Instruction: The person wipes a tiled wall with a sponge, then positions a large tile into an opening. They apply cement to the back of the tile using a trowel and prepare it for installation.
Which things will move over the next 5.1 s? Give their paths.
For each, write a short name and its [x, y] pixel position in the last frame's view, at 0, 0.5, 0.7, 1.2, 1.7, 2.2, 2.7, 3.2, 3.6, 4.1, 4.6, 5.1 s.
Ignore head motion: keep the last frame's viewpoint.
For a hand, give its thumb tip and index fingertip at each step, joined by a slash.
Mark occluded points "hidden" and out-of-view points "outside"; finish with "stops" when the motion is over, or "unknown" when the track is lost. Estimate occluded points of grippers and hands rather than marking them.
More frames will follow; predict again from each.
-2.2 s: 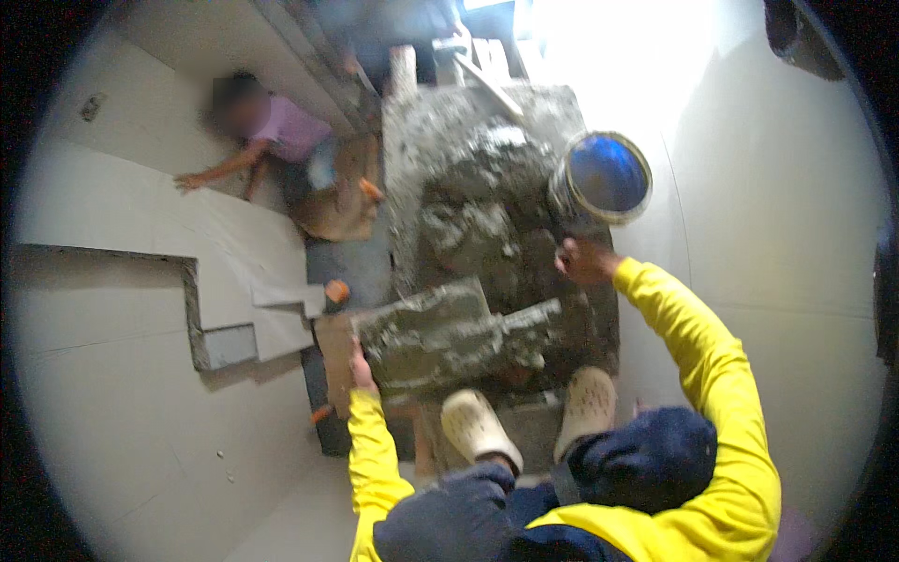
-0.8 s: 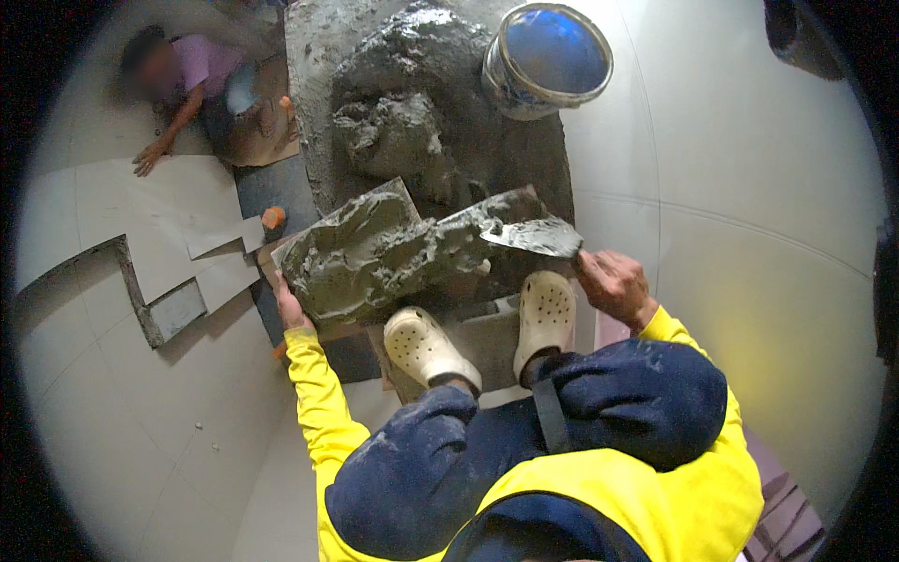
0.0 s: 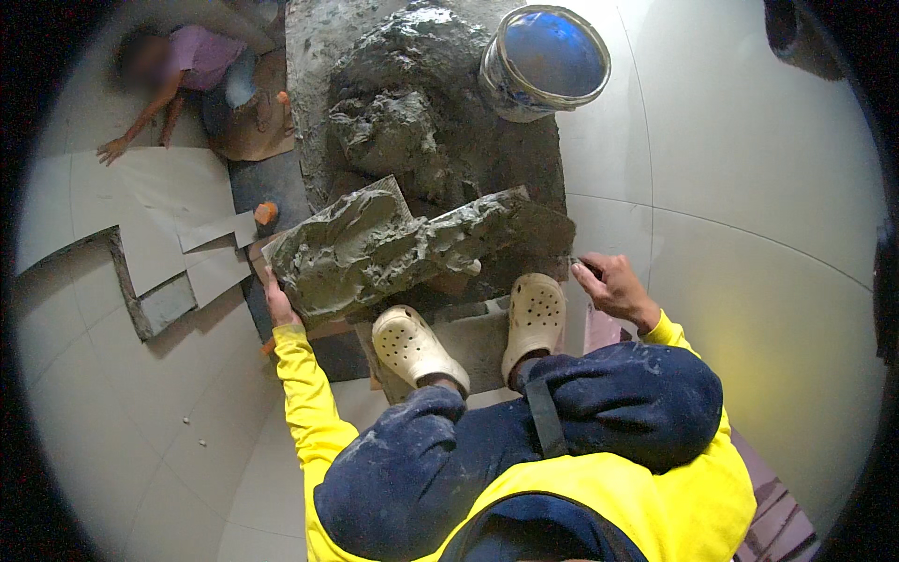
metal trowel: [544, 239] [552, 242] [543, 239] [562, 228] [560, 220] [543, 253] [546, 252] [482, 236] [526, 211] [456, 141] [459, 168] [452, 242]
right hand: [577, 270]/[584, 272] [583, 260]/[597, 267] [577, 256]/[595, 265] [596, 253]/[608, 256] [590, 244]/[603, 249] [574, 272]/[586, 277] [584, 276]/[597, 277] [533, 242]/[539, 234] [575, 229]/[576, 223] [500, 147]/[500, 140] [495, 165]/[518, 170] [503, 264]/[492, 245]

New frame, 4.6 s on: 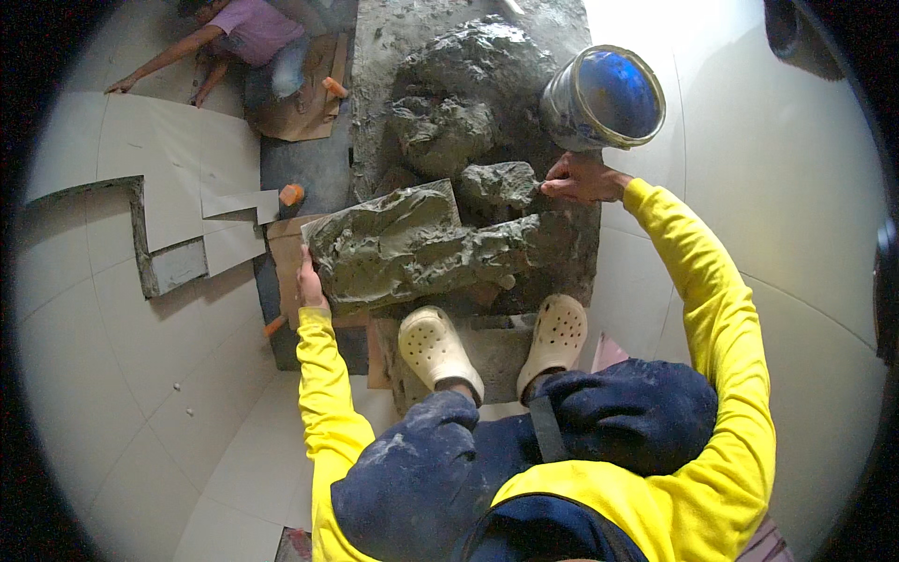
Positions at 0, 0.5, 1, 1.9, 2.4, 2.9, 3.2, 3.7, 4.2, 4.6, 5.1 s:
L-shaped tile coated with cement: [419, 247] [426, 242] [427, 239] [428, 238] [422, 240] [409, 241] [404, 217] [434, 230] [422, 238] stops
metal trowel: [508, 184] [497, 253] [496, 244] [453, 187] [489, 248] [437, 280] [438, 234] [507, 269] [515, 281] [517, 268] [541, 237]
left hand: [303, 246]/[313, 242] [302, 243]/[316, 240] [305, 242]/[316, 239] [308, 242]/[318, 236] [304, 246]/[312, 239] [306, 255]/[309, 252] [307, 229]/[312, 223] [313, 232]/[324, 228] [305, 240]/[317, 234] [302, 246]/[309, 245] [306, 244]/[314, 239]
right hand: [544, 188]/[562, 195] [542, 282]/[535, 262] [555, 263]/[540, 246] [512, 202]/[518, 199] [524, 254]/[552, 261] [467, 276]/[497, 290] [481, 242]/[504, 262] [537, 281]/[563, 283] [546, 283]/[575, 296] [549, 283]/[570, 281] [583, 256]/[597, 253]

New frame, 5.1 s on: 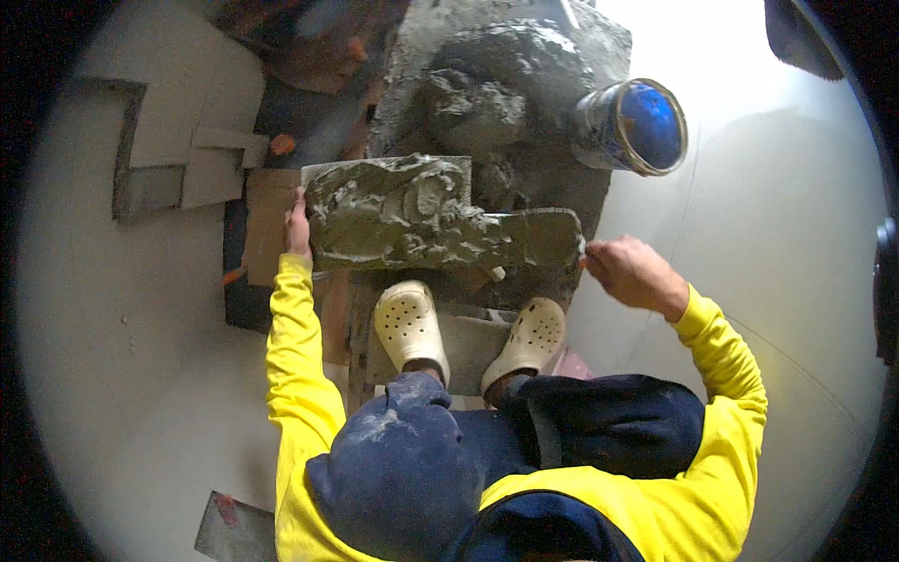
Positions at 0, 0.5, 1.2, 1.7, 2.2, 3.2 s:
metal trowel: [548, 236] [536, 134] [526, 152] [427, 223] [411, 221] [418, 219]
right hand: [586, 263]/[597, 264] [576, 159]/[579, 148] [567, 179]/[566, 192] [481, 261]/[467, 229] [473, 225]/[453, 203] [455, 225]/[482, 250]

